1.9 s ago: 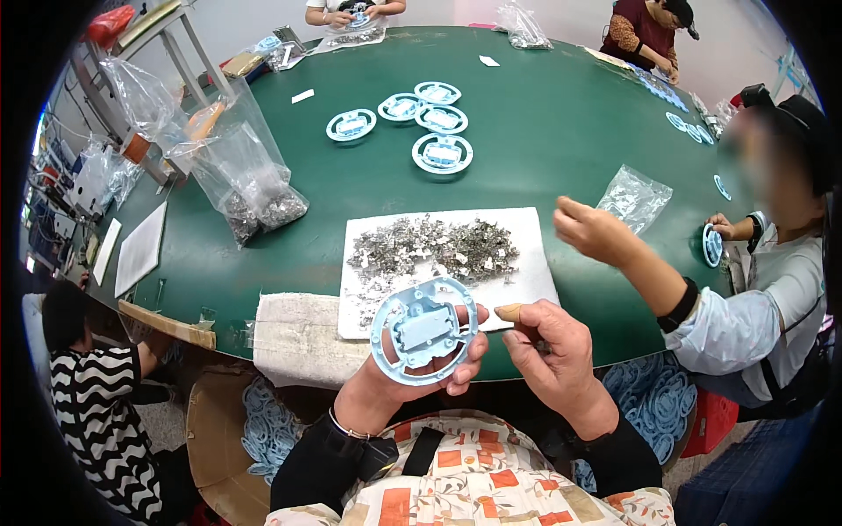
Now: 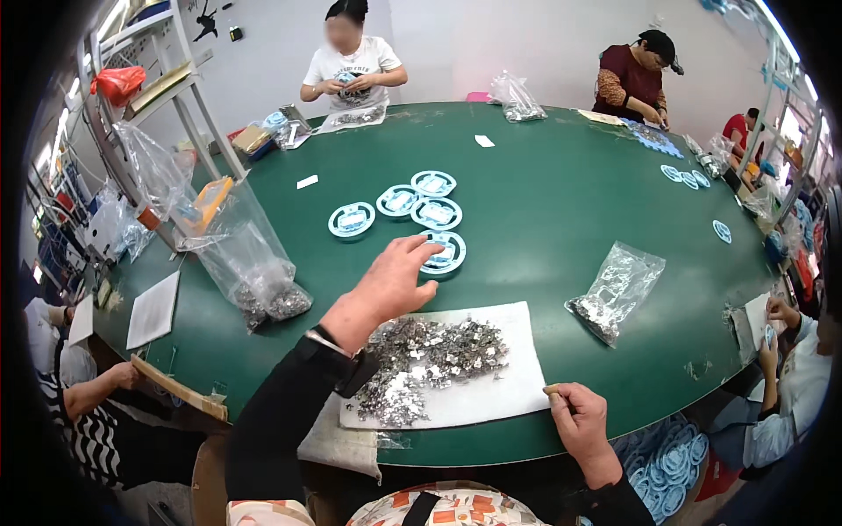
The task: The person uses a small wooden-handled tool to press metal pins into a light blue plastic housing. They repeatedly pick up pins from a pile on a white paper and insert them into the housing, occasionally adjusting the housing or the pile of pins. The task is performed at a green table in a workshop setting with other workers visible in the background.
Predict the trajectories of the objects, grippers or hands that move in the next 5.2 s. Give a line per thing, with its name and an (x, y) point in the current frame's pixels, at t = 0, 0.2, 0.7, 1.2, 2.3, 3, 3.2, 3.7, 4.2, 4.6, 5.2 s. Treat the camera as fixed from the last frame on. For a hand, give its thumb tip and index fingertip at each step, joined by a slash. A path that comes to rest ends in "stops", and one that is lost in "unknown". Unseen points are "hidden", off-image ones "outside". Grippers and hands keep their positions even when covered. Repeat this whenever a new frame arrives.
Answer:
light blue round plastic housing: (441, 251) (442, 245) (467, 328) (468, 469) (463, 462) (470, 434) (470, 430) (461, 409) (470, 428) (481, 426) (480, 426)
thin metal pick tool: hidden hidden hidden hidden (507, 398) (505, 431) (539, 415) (550, 401) (531, 406) (516, 410) (496, 414)
small metal contact pin: hidden hidden hidden hidden (481, 415) (494, 425) (509, 414) (520, 418) (505, 441) (508, 420) hidden
left hand: (430, 277)/(436, 247) (440, 265)/(450, 248) (438, 322)/(460, 304) (455, 439)/(474, 438) (472, 420)/(476, 426) (457, 411)/(468, 404) (449, 404)/(463, 402) (426, 397)/(437, 389) (471, 423)/(476, 391) (478, 422)/(470, 403) (481, 424)/(473, 394)
right hand: (554, 396)/(552, 391) (554, 399)/(550, 393) (553, 393)/(551, 385) (508, 445)/(508, 439) (491, 416)/(493, 413) (505, 429)/(505, 426) (519, 419)/(521, 416) (529, 417)/(525, 420) (513, 438)/(510, 438) (518, 425)/(521, 420) (508, 418)/(510, 411)

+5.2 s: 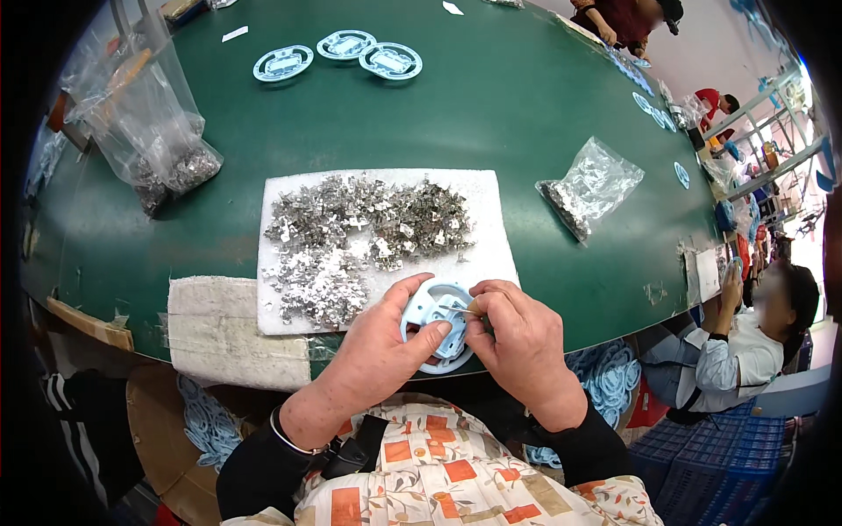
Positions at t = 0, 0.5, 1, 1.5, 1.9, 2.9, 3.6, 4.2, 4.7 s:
light blue round plastic housing: (441, 327) (443, 328) (445, 367) (431, 364) (413, 369) stops
thin metal pick tool: (462, 312) (502, 301) (511, 311) (431, 268) (359, 228) (341, 209) (367, 194) (362, 223) (344, 223)
left hand: (444, 325)/(428, 283) (443, 329)/(434, 285) (449, 372)/(455, 323) (437, 376)/(436, 318) (420, 365)/(422, 324) (391, 338)/(417, 316) stops
right hand: (475, 317)/(482, 308) (485, 306)/(491, 298) (476, 339)/(463, 343) (468, 341)/(447, 331) (371, 242)/(363, 226) (356, 220)/(357, 210) (378, 213)/(379, 207) (370, 235)/(369, 221) (360, 238)/(357, 224)

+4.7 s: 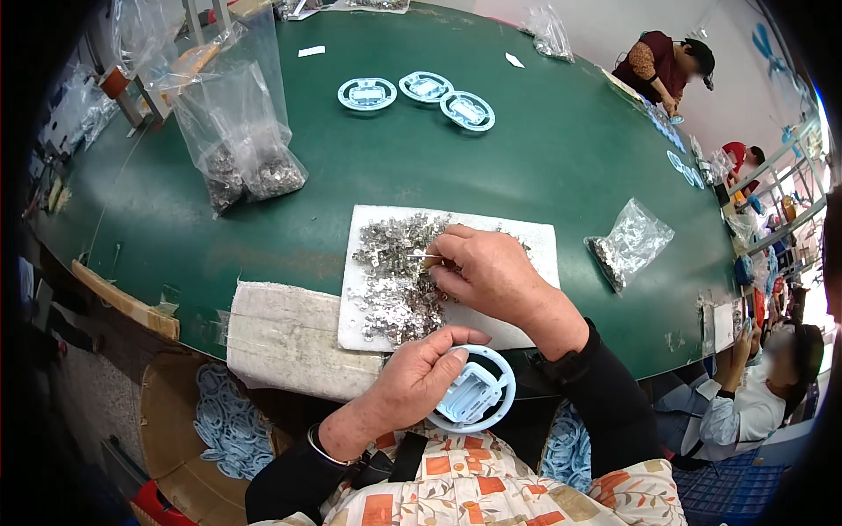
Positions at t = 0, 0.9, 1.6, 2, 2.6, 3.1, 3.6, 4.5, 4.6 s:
light blue round plastic housing: (470, 388) (472, 371) (506, 371) (502, 353) (501, 353) (502, 351) (512, 366) (465, 339) (465, 338)
thin metal pick tool: (426, 256) (545, 291) (550, 366) (562, 330) (538, 330) (554, 341) (572, 338) (532, 357) (527, 359)
small metal contact pin: hidden (525, 328) (531, 389) (542, 353) hidden hidden hidden hidden hidden
left hand: (460, 356)/(478, 344) (449, 341)/(469, 320) (520, 382)/(517, 342) (503, 353)/(494, 319) (501, 352)/(490, 320) (496, 348)/(489, 314) (499, 342)/(508, 311) (463, 306)/(501, 317) (462, 307)/(501, 317)
right hand: (439, 272)/(438, 259) (529, 325)/(529, 324) (544, 392)/(541, 386) (552, 356)/(554, 350) (530, 349)/(540, 340) (538, 343)/(541, 333) (545, 349)/(534, 333) (524, 353)/(516, 318) (512, 359)/(510, 319)

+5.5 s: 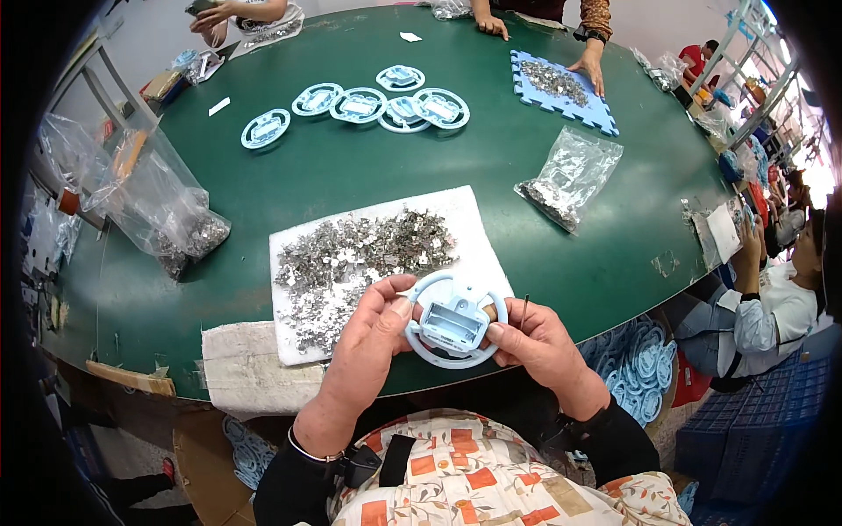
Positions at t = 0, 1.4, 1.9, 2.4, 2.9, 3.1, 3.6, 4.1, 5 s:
light blue round plastic housing: (454, 320) (419, 370) (434, 367) (427, 355) (406, 337) (407, 335) (402, 324) (408, 404) (398, 394)
thin metal pick tool: (524, 313) (457, 276) (470, 281) (484, 257) (484, 257) (490, 256) (467, 322) (455, 308) (410, 300)
small metal contact pin: hidden hidden (437, 307) (455, 291) (459, 289) (466, 286) hidden hidden hidden
left hand: (407, 305)/(415, 284) (403, 334)/(420, 322) (422, 312)/(436, 313) (410, 306)/(423, 300) (373, 301)/(393, 289) (368, 298)/(390, 285) (357, 297)/(376, 281) (402, 397)/(407, 386) (375, 339)/(392, 334)
right hand: (488, 326)/(479, 333) (457, 284)/(458, 276) (443, 311)/(440, 304) (462, 290)/(460, 292) (467, 287)/(466, 290) (471, 284)/(472, 288) (448, 336)/(440, 328) (437, 333)/(432, 316) (411, 334)/(415, 335)

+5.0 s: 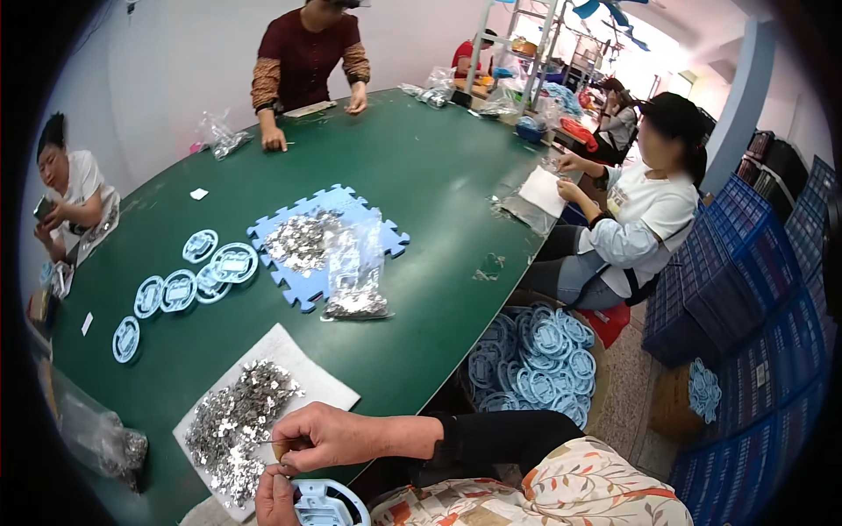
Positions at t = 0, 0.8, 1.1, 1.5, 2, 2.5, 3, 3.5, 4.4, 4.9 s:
light blue round plastic housing: (326, 506) (336, 488) (309, 460) (308, 459) (315, 455) (315, 455) (314, 455) (314, 456) (317, 456) (323, 454)
thin metal pick tool: (274, 441) (301, 427) (312, 419) (327, 407) (315, 418) (315, 419) (321, 407) (305, 422) (316, 457) hidden
left hand: (280, 476)/(293, 466) (291, 457)/(296, 451) (258, 449)/(279, 436) (294, 460)/(284, 439) (308, 457)/(289, 437) (309, 456)/(290, 438) (306, 455)/(290, 439) (305, 460)/(289, 441) (306, 456)/(290, 439) (315, 454)/(295, 438)
right hand: (290, 464)/(295, 463) (309, 445)/(317, 445) (335, 442)/(334, 443) (323, 437)/(322, 432) (318, 434)/(318, 426) (319, 437)/(323, 431) (317, 432)/(322, 426) (313, 439)/(318, 432) (343, 455)/(312, 434) (362, 253)/(354, 252)

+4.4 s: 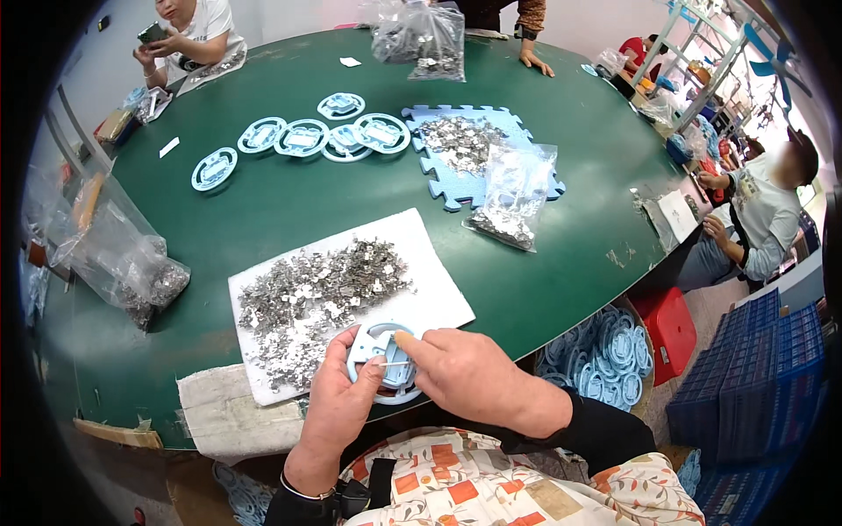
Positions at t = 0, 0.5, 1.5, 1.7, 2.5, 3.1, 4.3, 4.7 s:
light blue round plastic housing: (387, 363) (388, 365) (394, 354) (393, 354) (391, 359) (396, 353) (407, 351) (407, 354)
plump clear bag of metal pins: (399, 36) (399, 36) (344, 137) (312, 101) (153, 248) (186, 228) stops
small clear bag of metal pins: (439, 50) (439, 50) (439, 50) (439, 50) (439, 50) (384, 151) (184, 217) (184, 217)
left hand: (379, 359)/(362, 334) (388, 361)/(368, 335) (337, 146)/(328, 142) (293, 78)/(291, 90) (118, 215)/(132, 211) (389, 110)/(343, 109) (137, 217)/(126, 174) (278, 255)/(276, 237)
right hand: (424, 373)/(403, 338) (528, 175)/(516, 171) (426, 354)/(430, 330) (428, 352)/(432, 330) (436, 348)/(436, 336) (430, 351)/(432, 335) (435, 356)/(436, 343) (547, 183)/(552, 180)

